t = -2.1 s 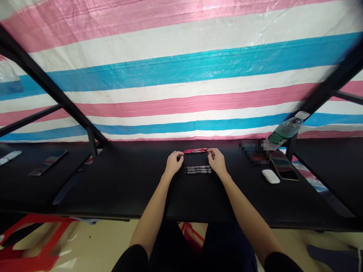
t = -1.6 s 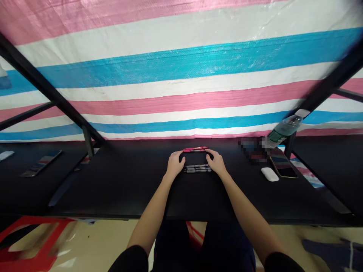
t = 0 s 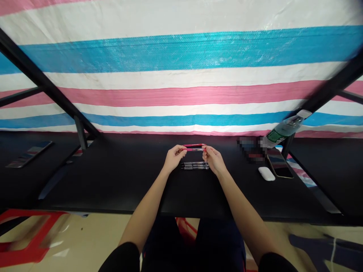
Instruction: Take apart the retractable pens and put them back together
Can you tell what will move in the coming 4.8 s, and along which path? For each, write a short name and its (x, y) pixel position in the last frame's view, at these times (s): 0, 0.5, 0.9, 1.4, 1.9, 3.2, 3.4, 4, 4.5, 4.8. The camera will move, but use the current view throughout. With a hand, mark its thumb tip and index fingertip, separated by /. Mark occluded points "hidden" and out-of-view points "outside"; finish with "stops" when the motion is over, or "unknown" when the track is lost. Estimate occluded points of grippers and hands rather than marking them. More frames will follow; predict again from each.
red retractable pen: (195, 150) (194, 151) (196, 151) (195, 151) (194, 151) (183, 151) (183, 151) (182, 148) stops
left hand: (187, 151)/(186, 151) (184, 147)/(185, 156) (188, 152)/(188, 155) (190, 154)/(188, 152) (187, 150)/(186, 154) (181, 149)/(180, 149) (181, 149)/(180, 149) (182, 150)/(178, 149) (181, 146)/(183, 145) (181, 147)/(183, 145)
right hand: (207, 147)/(202, 148) (205, 148)/(202, 149) (207, 148)/(203, 149) (207, 148)/(203, 149) (207, 148)/(204, 148) (213, 147)/(211, 148) (212, 147)/(212, 148) (211, 147)/(211, 146) (208, 150)/(205, 144) (208, 147)/(204, 145)

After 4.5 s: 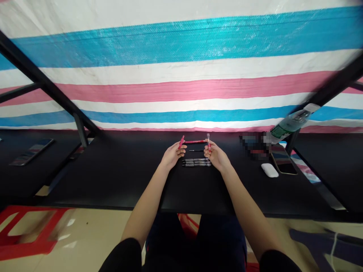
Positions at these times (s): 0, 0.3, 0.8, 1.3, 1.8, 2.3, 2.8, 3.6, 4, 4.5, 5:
clear pen barrel with red clip: (209, 141) (208, 142) (207, 143) (210, 142) (212, 142) (216, 146) (214, 149) hidden hidden hidden hidden
thin pen refill: (197, 150) (197, 150) (197, 150) (197, 150) (197, 150) (197, 150) (197, 150) (199, 147) (202, 140) (197, 145) (195, 146)
left hand: (182, 142)/(184, 142) (182, 143)/(184, 141) (184, 146)/(184, 141) (182, 147)/(184, 142) (182, 145)/(182, 143) (180, 142)/(184, 146) (183, 143)/(185, 146) (180, 140)/(184, 147) (184, 144)/(183, 143) (185, 146)/(185, 144) (188, 148)/(190, 148)
right hand: (210, 146)/(207, 140) (210, 143)/(205, 141) (207, 146)/(206, 141) (211, 143)/(206, 140) (211, 144)/(210, 142) (217, 148)/(215, 148) (214, 150)/(213, 148) (207, 149)/(205, 151) (206, 146)/(206, 147) (205, 148)/(204, 149) (207, 145)/(203, 145)

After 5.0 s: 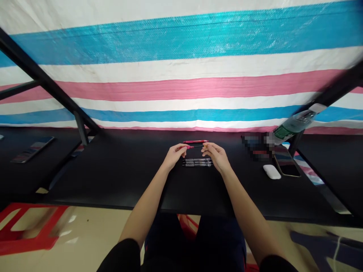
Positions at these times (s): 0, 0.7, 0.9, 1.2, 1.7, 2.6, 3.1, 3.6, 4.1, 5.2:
red retractable pen: (185, 147) (184, 143) (184, 143) (183, 143) (188, 143) (193, 148) (195, 146) stops
clear pen barrel with red clip: hidden (213, 150) (211, 143) (211, 140) (205, 143) hidden hidden hidden hidden hidden
thin pen refill: (195, 147) (191, 139) (191, 137) (191, 138) (196, 142) hidden hidden hidden hidden hidden
left hand: (188, 148)/(190, 148) (183, 144)/(182, 145) (183, 143)/(181, 145) (182, 143)/(181, 146) (185, 144)/(185, 147) (186, 144)/(186, 147) (185, 143)/(186, 150) (186, 143)/(186, 151) (190, 147)/(188, 147) (189, 146)/(189, 149)
right hand: (207, 145)/(204, 145) (214, 152)/(215, 152) (213, 145)/(212, 148) (214, 143)/(212, 142) (211, 144)/(209, 143) (205, 147)/(201, 147) (209, 144)/(204, 145) stops

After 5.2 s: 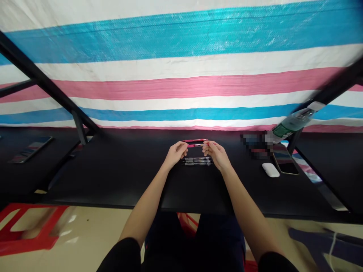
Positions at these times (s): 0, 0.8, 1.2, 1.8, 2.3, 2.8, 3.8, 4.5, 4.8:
red retractable pen: (196, 145) (199, 145) (210, 148) (216, 147) (214, 148) (203, 151) (196, 156) (195, 146) (194, 143)
black retractable pen: (196, 164) (196, 164) (196, 164) (196, 164) (196, 164) (196, 164) (196, 163) (195, 152) (194, 149)
black retractable pen: (196, 161) (196, 161) (196, 161) (196, 161) (196, 161) (196, 161) (196, 160) (195, 149) (194, 148)
black retractable pen: (196, 159) (196, 159) (196, 159) (196, 159) (196, 159) (196, 159) (196, 158) (195, 147) (194, 145)
left hand: (188, 145)/(188, 148) (190, 147)/(189, 150) (188, 147)/(189, 147) (186, 147)/(187, 148) (186, 148)/(188, 149) (196, 155)/(198, 154) (190, 166)/(193, 159) (184, 153)/(186, 147) (182, 151)/(181, 148)
right hand: (209, 142)/(205, 144) (209, 142)/(205, 142) (219, 139)/(218, 142) (241, 137)/(235, 151) (235, 136)/(231, 151) (215, 139)/(208, 150) (201, 154)/(200, 155) (206, 152)/(203, 146) (206, 150)/(205, 147)

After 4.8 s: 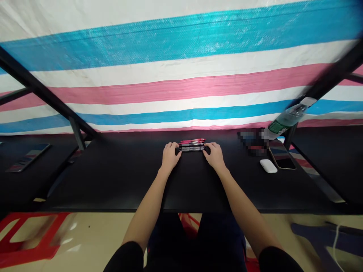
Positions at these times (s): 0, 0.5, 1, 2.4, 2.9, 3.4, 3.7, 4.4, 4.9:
black retractable pen: (192, 150) (192, 150) (191, 153) (192, 155) (191, 155) (190, 155) (187, 154) (185, 154) (177, 150)
left hand: (180, 152)/(180, 149) (181, 153)/(182, 152) (182, 153)/(184, 154) (190, 154)/(191, 157) (191, 156)/(191, 158) (191, 156)/(191, 157) (186, 151)/(186, 157) (188, 154)/(189, 154) (180, 149)/(181, 149)
right hand: (204, 150)/(203, 146) (203, 152)/(203, 151) (199, 155)/(198, 153) (196, 157)/(195, 157) (194, 157)/(191, 156) (195, 156)/(192, 156) (196, 154)/(195, 155) (196, 157)/(194, 158) (201, 154)/(199, 155)

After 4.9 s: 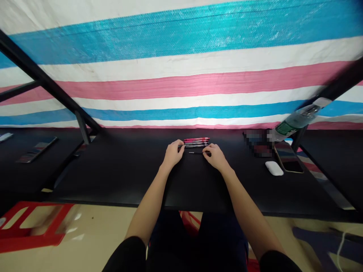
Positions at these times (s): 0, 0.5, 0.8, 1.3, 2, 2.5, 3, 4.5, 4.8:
black retractable pen: (181, 147) (184, 147) (184, 148) (183, 147) (186, 143) (187, 142) (184, 143) stops
clear pen barrel with black clip: (206, 153) (206, 153) (213, 148) (212, 145) (212, 145) (214, 145) hidden hidden hidden
left hand: (184, 146)/(185, 147) (186, 146)/(186, 148) (185, 141)/(185, 146) (185, 145)/(185, 141) (189, 146)/(186, 140) (188, 144)/(188, 142) (185, 144)/(187, 142) (182, 139)/(185, 144) (186, 142)/(183, 142)
right hand: (204, 153)/(203, 154) (203, 153)/(200, 153) (208, 145)/(204, 145) (215, 139)/(207, 139) stops

